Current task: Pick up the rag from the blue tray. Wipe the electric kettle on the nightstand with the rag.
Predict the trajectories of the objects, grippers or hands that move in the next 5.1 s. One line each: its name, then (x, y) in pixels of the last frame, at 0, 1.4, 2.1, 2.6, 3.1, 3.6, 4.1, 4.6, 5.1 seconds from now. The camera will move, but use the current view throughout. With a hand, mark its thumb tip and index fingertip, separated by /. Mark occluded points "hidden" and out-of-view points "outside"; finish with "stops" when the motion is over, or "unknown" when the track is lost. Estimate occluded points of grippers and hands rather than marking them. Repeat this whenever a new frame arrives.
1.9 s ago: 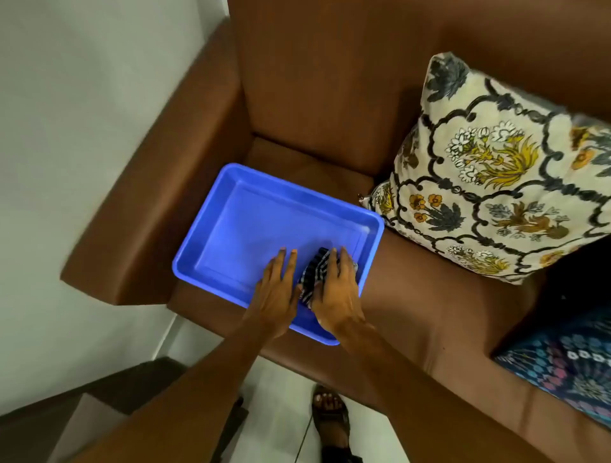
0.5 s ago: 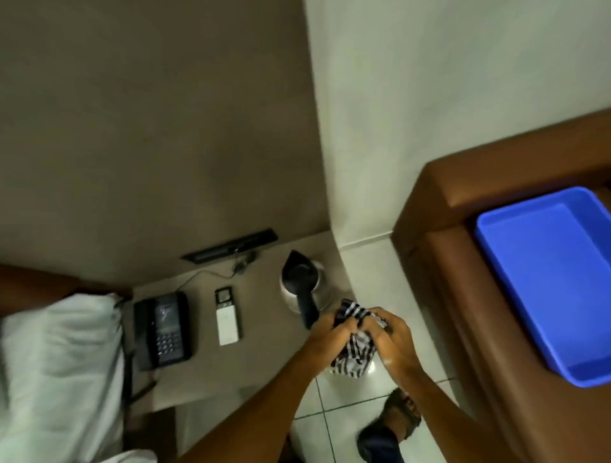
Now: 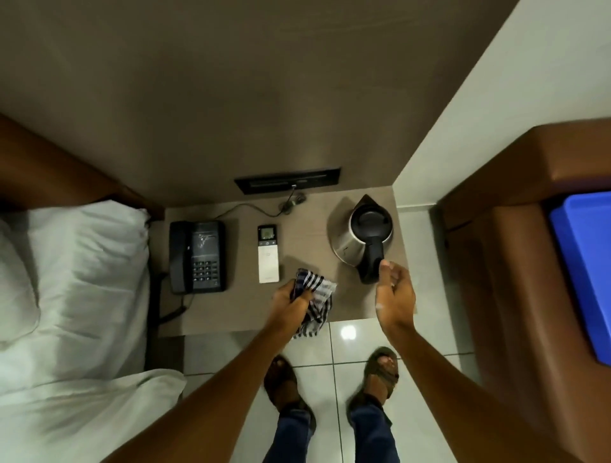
black and white striped rag: (314, 300) (328, 259) (322, 205) (319, 214) (318, 260) (314, 253) (316, 253) (311, 257) (285, 301)
steel electric kettle: (363, 236) (351, 218) (344, 244) (347, 241) (342, 223) (347, 219) (350, 236) (359, 270) (354, 263)
left hand: (310, 296)/(315, 289) (338, 294)/(357, 260) (331, 237)/(336, 202) (328, 244)/(333, 209) (330, 297)/(342, 261) (329, 285)/(332, 252) (332, 282)/(332, 248) (308, 270)/(318, 267) (272, 301)/(272, 290)
right hand: (383, 264)/(381, 267) (408, 216)/(390, 245) (393, 228)/(379, 253) (396, 228)/(382, 253) (394, 214)/(376, 235) (400, 207)/(388, 236) (396, 229)/(375, 247) (405, 253)/(392, 280) (394, 254)/(379, 278)

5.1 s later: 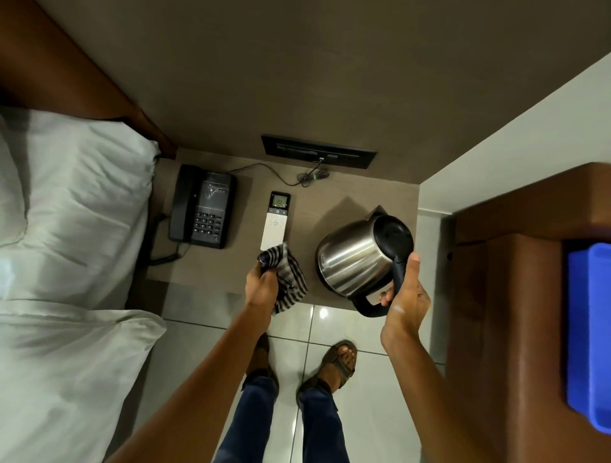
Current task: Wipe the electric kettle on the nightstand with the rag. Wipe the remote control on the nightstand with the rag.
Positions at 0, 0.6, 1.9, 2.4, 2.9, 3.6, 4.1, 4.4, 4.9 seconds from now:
black and white striped rag: (284, 276) (266, 271) (243, 231) (230, 226) (229, 210) (263, 194) (255, 234) (263, 175) (262, 207)
steel electric kettle: (365, 256) (361, 238) stops
white remote control: (276, 221) (276, 221) (276, 213) (275, 213) (276, 217) (271, 208) (278, 207) (276, 214) (271, 207)
left hand: (272, 272)/(274, 262) (251, 269)/(252, 258) (228, 224)/(232, 214) (214, 220)/(221, 212) (214, 205)/(222, 195) (265, 218)/(279, 199) (250, 254)/(264, 238) (255, 198)/(264, 171) (257, 229)/(271, 211)
right hand: (414, 258)/(390, 279) (381, 248)/(364, 265) (259, 223)/(289, 221) (257, 227)/(288, 217) (258, 217)/(276, 210) (283, 213)/(269, 209) (294, 201)/(267, 201) (287, 204)/(261, 201) (286, 204)/(256, 201)

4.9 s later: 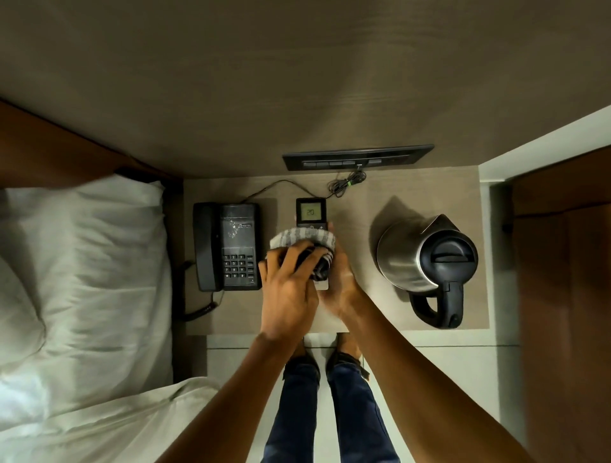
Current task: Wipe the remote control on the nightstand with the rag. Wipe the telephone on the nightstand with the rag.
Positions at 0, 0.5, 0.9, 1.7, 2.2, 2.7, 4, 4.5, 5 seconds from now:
black and white striped rag: (305, 247) (304, 334) (297, 335) (294, 337) (288, 336) (279, 328) (212, 267) (220, 240) (224, 215)
left hand: (304, 277)/(316, 250) (296, 342)/(306, 333) (290, 342)/(299, 332) (286, 344)/(296, 329) (280, 342)/(290, 328) (270, 337)/(281, 321) (219, 291)/(224, 263) (239, 269)/(234, 237) (244, 234)/(244, 206)
right hand: (328, 233)/(294, 239) (330, 218)/(301, 224) (329, 233)/(304, 239) (314, 244)/(316, 243) (316, 244)/(325, 244) (318, 246)/(324, 247) (252, 246)/(261, 231) stops

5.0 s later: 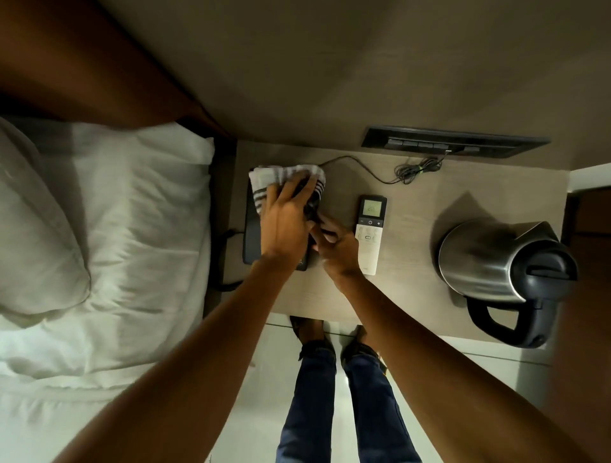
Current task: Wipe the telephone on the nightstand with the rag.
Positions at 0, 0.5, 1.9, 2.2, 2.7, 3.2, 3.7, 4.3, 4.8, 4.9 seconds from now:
black and white striped rag: (286, 186) (283, 233) (283, 244) (293, 272) (285, 257) (263, 262) (262, 273) (259, 276) (326, 309) (349, 320)
left hand: (306, 210)/(309, 179) (285, 252)/(301, 228) (292, 273)/(300, 245) (289, 298)/(297, 266) (292, 285)/(297, 257) (250, 260)/(255, 250) (246, 255)/(242, 236) (243, 261)/(240, 238) (313, 283)/(327, 282) (340, 292)/(351, 290)
right hand: (311, 225)/(317, 214) (315, 235)/(319, 226) (313, 232)/(320, 216) (312, 229)/(319, 214) (312, 229)/(319, 215) (311, 229)/(319, 219) (312, 230)/(317, 218) (313, 232)/(320, 224) (361, 300)/(345, 309) (387, 311)/(370, 312)

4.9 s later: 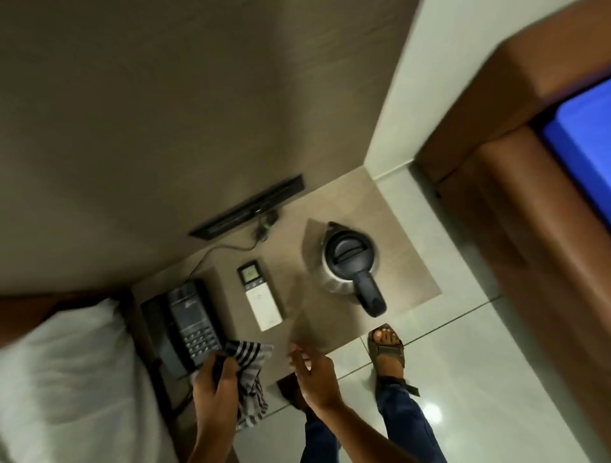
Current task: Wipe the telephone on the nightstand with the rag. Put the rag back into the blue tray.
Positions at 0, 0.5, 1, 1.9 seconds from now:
black and white striped rag: (248, 378) (443, 348) outside outside
left hand: (230, 360)/(237, 353) (424, 322)/(440, 315) outside outside
right hand: (294, 347)/(287, 355) (460, 297)/(443, 299) outside outside

